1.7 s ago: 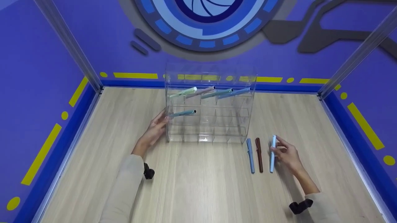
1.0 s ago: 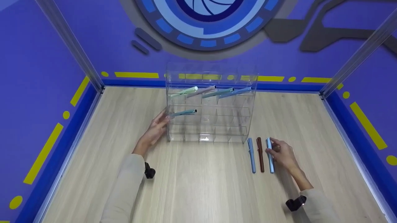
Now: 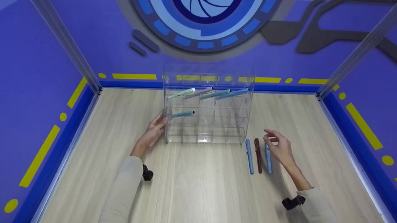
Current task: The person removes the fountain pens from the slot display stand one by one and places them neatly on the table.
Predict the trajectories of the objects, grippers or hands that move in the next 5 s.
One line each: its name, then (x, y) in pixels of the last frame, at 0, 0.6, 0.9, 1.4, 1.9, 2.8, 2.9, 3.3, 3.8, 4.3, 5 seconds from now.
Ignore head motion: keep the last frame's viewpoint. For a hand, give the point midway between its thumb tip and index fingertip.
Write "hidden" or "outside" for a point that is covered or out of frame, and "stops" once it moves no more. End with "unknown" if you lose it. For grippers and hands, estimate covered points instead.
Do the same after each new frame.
teal fountain pen: (181, 115) (181, 115) (181, 115) (181, 115) (181, 115) (181, 115) (181, 115) (185, 114) (192, 113) (202, 113) (214, 120)
right hand: (266, 137) (242, 134) (231, 133) (215, 126) (202, 120) (186, 116) (186, 116) (191, 116) (198, 114) (208, 112) (219, 116)

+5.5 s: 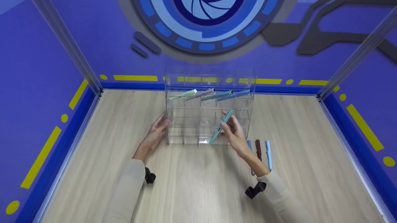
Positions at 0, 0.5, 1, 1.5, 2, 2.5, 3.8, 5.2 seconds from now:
teal fountain pen: (221, 127) (232, 129) (243, 132) (256, 135) (269, 141) (279, 148) (279, 158) (279, 158)
right hand: (225, 121) (235, 123) (248, 127) (260, 132) (272, 137) (280, 143) (279, 154) (258, 105)

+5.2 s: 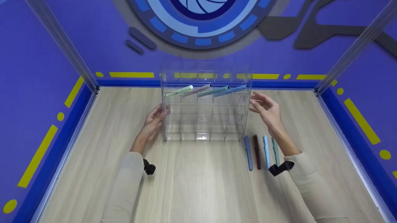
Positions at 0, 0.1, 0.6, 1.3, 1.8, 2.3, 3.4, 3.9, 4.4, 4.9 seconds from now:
blue fountain pen: (231, 91) (231, 91) (231, 91) (234, 92) (244, 90) (255, 93) (279, 103) (286, 113) (288, 122) (292, 129)
right hand: (255, 101) (252, 98) (241, 89) (240, 91) (251, 90) (263, 91) (285, 98) (290, 106) (291, 116) (294, 123)

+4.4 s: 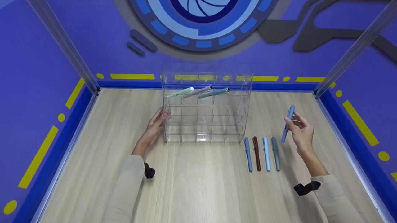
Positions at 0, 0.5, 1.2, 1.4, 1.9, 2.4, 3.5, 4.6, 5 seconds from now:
blue fountain pen: (288, 124) (292, 131) (288, 144) (286, 147) (285, 153) (284, 153) (283, 148) stops
right hand: (290, 118) (294, 125) (291, 136) (290, 140) (286, 147) (285, 148) (282, 136) (248, 122) (237, 110)

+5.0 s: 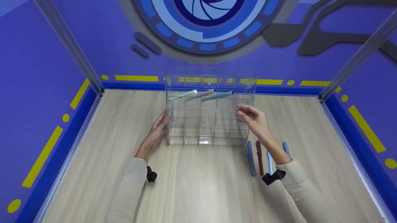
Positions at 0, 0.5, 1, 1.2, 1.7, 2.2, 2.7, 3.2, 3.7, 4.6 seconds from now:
teal fountain pen: (217, 96) (217, 96) (217, 96) (217, 96) (223, 96) (233, 95) (242, 101) (252, 106) (263, 115) (275, 129)
right hand: (240, 113) (233, 100) (222, 97) (222, 97) (229, 97) (240, 97) (249, 103) (257, 105) (269, 114) (279, 124)

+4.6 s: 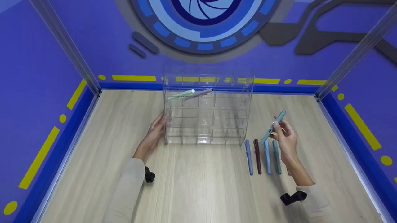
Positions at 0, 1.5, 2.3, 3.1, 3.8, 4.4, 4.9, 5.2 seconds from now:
teal fountain pen: (272, 128) (288, 143) (299, 151) (298, 158) (297, 164) stops
right hand: (276, 123) (287, 135) (296, 146) (295, 152) (295, 149) (276, 144) (262, 135) (247, 129)

